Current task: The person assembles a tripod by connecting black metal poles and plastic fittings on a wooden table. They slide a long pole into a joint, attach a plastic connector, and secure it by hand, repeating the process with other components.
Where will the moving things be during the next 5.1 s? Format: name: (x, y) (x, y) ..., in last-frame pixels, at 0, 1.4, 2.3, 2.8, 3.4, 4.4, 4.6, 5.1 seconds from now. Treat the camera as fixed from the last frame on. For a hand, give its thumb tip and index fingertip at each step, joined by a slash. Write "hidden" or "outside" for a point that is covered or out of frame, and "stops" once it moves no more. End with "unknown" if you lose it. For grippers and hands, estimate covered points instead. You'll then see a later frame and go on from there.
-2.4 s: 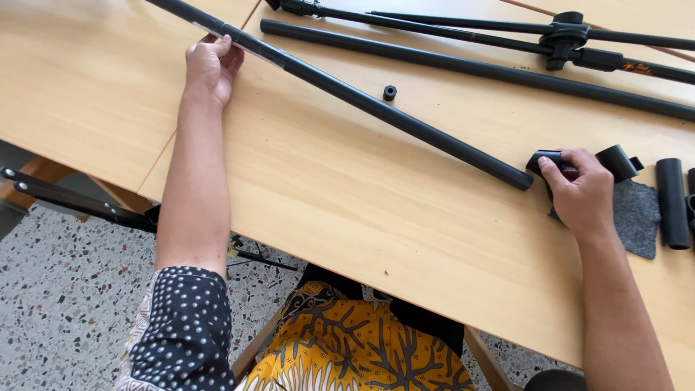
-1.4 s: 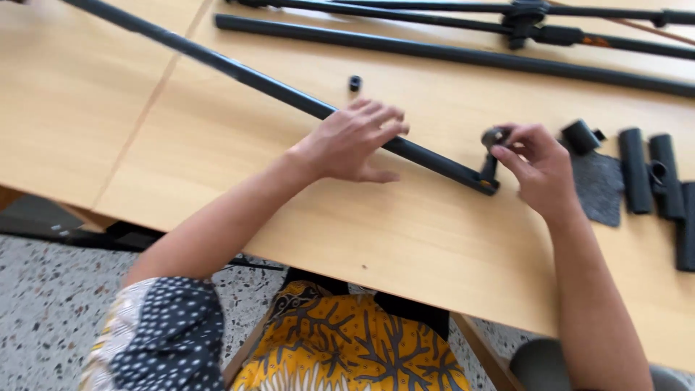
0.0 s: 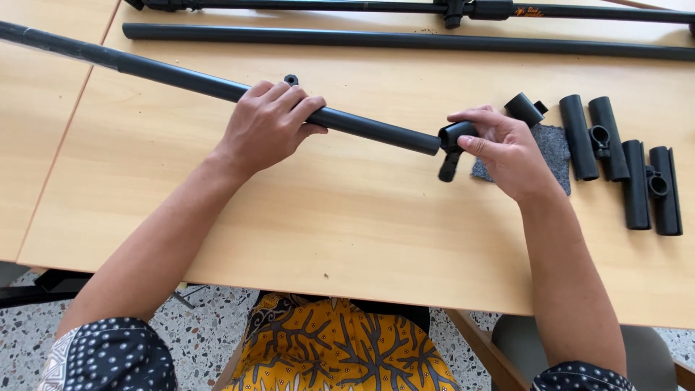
long black pole with tape band: (168, 74) (172, 81) (180, 84) (171, 78) (163, 77) (170, 97) (172, 95) (172, 89)
black swivel clip with brass thread: (455, 144) (463, 156) (471, 144) (464, 139) (457, 134) (477, 128) (477, 134) (460, 126)
left hand: (326, 128)/(321, 102) (329, 132)/(324, 106) (332, 132)/(329, 108) (326, 126)/(320, 100) (320, 122)/(312, 95) (343, 134)/(335, 109) (345, 135)/(335, 111) (341, 131)/(330, 103)
right hand: (460, 141)/(455, 116) (453, 174)/(458, 154) (468, 156)/(482, 111) (460, 159)/(479, 102) (451, 142)/(454, 127) (459, 117)/(460, 128) (454, 121)/(457, 133) (448, 136)/(443, 125)

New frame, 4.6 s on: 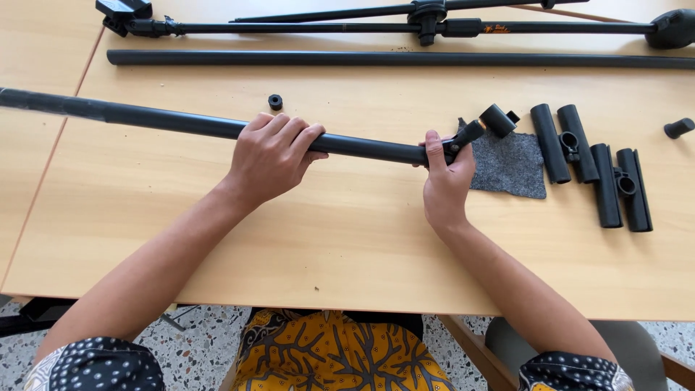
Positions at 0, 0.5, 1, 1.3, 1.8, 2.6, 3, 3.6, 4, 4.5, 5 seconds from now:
long black pole with tape band: (157, 118) (157, 113) (151, 108) (153, 111) (152, 113) (138, 108) (140, 109) (159, 123) (168, 129) (146, 126) (146, 126)
black swivel clip with brass thread: (454, 144) (439, 137) (443, 135) (447, 144) (443, 151) (461, 142) (448, 131) (458, 135) (442, 138) (438, 130) (434, 134)
left hand: (328, 150)/(318, 128) (324, 146)/(312, 120) (317, 140)/(307, 115) (318, 146)/(310, 120) (313, 148)/(306, 126) (300, 145)/(292, 121) (300, 146)/(291, 124) (311, 161)/(306, 139) (321, 170)/(317, 149) (310, 134)/(302, 130) (206, 68)/(210, 62)
right hand: (432, 133)/(436, 144) (427, 146)/(423, 137) (430, 140)/(426, 131) (427, 161)/(431, 142) (419, 169)/(425, 151) (439, 159)/(448, 143) (437, 138)/(453, 107) (448, 120)/(458, 127) (454, 115)/(453, 105) (445, 133)/(453, 109) (433, 139)/(436, 131)

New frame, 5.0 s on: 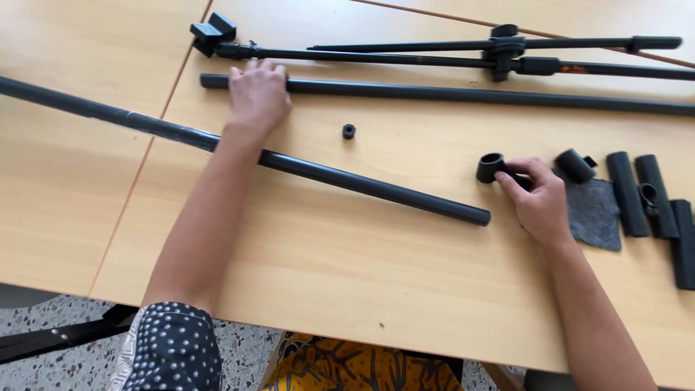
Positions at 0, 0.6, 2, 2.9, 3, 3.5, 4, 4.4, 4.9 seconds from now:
left hand: (279, 88)/(281, 81) (227, 55)/(234, 25) (184, 40)/(186, 9) (172, 38)/(185, 3) (172, 42)/(187, 6) (181, 44)/(194, 19) (206, 27)/(204, 38) (208, 27)/(197, 31) (210, 28)/(184, 25)
right hand: (499, 175)/(503, 167) (498, 174)/(497, 173) (523, 165)/(519, 166) (520, 166)/(517, 164) (520, 166)/(517, 165) (516, 166)/(516, 165) (515, 167)/(515, 165) (509, 169)/(509, 162) (495, 175)/(505, 163)

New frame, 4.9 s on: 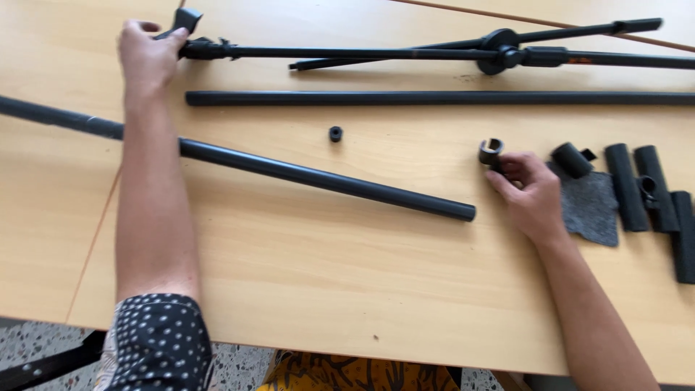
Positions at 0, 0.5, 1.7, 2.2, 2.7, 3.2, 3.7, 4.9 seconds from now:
long black pole with tape band: (212, 154) (212, 154) (212, 154) (212, 154) (212, 154) (212, 154) (218, 155) (228, 143)
black swivel clip with brass thread: (494, 159) (511, 149) (509, 139) (339, 24) (276, 31) stops
small black round nut: (336, 134) (336, 134) (318, 83) (264, 73) stops
black plastic collar with latch: (573, 160) (573, 160) (573, 160) (573, 160) (573, 160) (562, 153) (551, 145) (514, 160)
left hand: (184, 29)/(155, 27) (286, 68)/(290, 72) (321, 90)/(311, 90) (241, 74)/(258, 63) (223, 46)/(237, 50) (252, 34)/(266, 42) (420, 203)/(419, 175) (441, 212)/(444, 155)
right hand: (488, 175)/(499, 161) (515, 156)/(518, 145) (526, 153)/(530, 137) (365, 33)/(364, 13) (291, 42)/(306, 46) (504, 134)/(518, 106) (534, 158)/(557, 151) (498, 177)/(532, 153)

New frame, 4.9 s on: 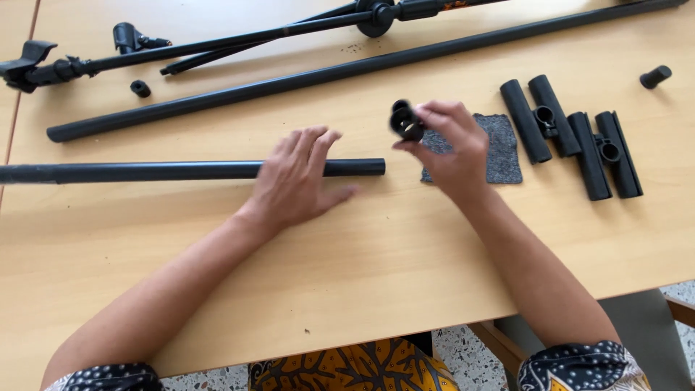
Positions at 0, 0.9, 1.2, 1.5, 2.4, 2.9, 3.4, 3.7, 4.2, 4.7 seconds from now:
long black pole with tape band: (114, 172) (103, 172) (101, 171) (101, 159) (91, 156) (83, 157) (86, 160) (79, 159) (80, 165) (112, 173)
black plastic collar with latch: (407, 121) (366, 163) (368, 157) (407, 136) (393, 142) (391, 140) (393, 144) (392, 138) (394, 139) (416, 149)
left hand: (354, 189)/(338, 131) (359, 181)/(350, 145) (363, 185)/(350, 134) (329, 163)/(317, 142) (328, 157)/(317, 137) (329, 156)/(317, 135) (331, 159)/(321, 137) (330, 155)/(318, 133) (331, 155)/(320, 134) (353, 165)/(345, 142)
right hand: (394, 142)/(415, 110) (390, 149)/(384, 131) (379, 174)/(375, 151) (412, 153)/(412, 131) (399, 160)/(401, 143) (396, 155)/(398, 142) (394, 159)/(396, 143) (389, 154)/(391, 134) (390, 153)/(393, 135) (448, 113)/(398, 135)

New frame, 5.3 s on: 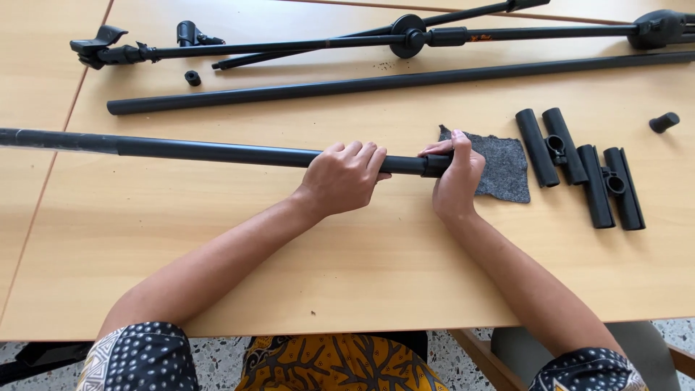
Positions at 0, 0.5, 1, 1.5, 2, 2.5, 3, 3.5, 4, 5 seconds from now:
long black pole with tape band: (165, 149) (136, 128) (146, 132) (148, 134) (149, 135) (149, 144) (147, 149) (161, 157) (158, 158) (162, 151)
black plastic collar with latch: (437, 165) (412, 145) (425, 152) (427, 157) (428, 157) (426, 161) (427, 156) (444, 173) (435, 176) (432, 183)
left hand: (383, 173)/(379, 152) (364, 159)/(335, 140) (377, 167)/(343, 151) (378, 172)/(344, 155) (378, 171)/(348, 154) (379, 177)/(349, 163) (380, 175)/(351, 160) (395, 186)/(366, 171) (388, 189)/(363, 176) (390, 194)/(366, 178)
right hand: (456, 135)/(431, 157) (409, 166)/(408, 141) (391, 167)/(405, 144) (396, 176)/(401, 148) (400, 172)/(404, 150) (398, 176)/(402, 155) (400, 175)/(402, 153) (467, 121)/(418, 153) (446, 131)/(413, 159) (440, 139)/(412, 165)

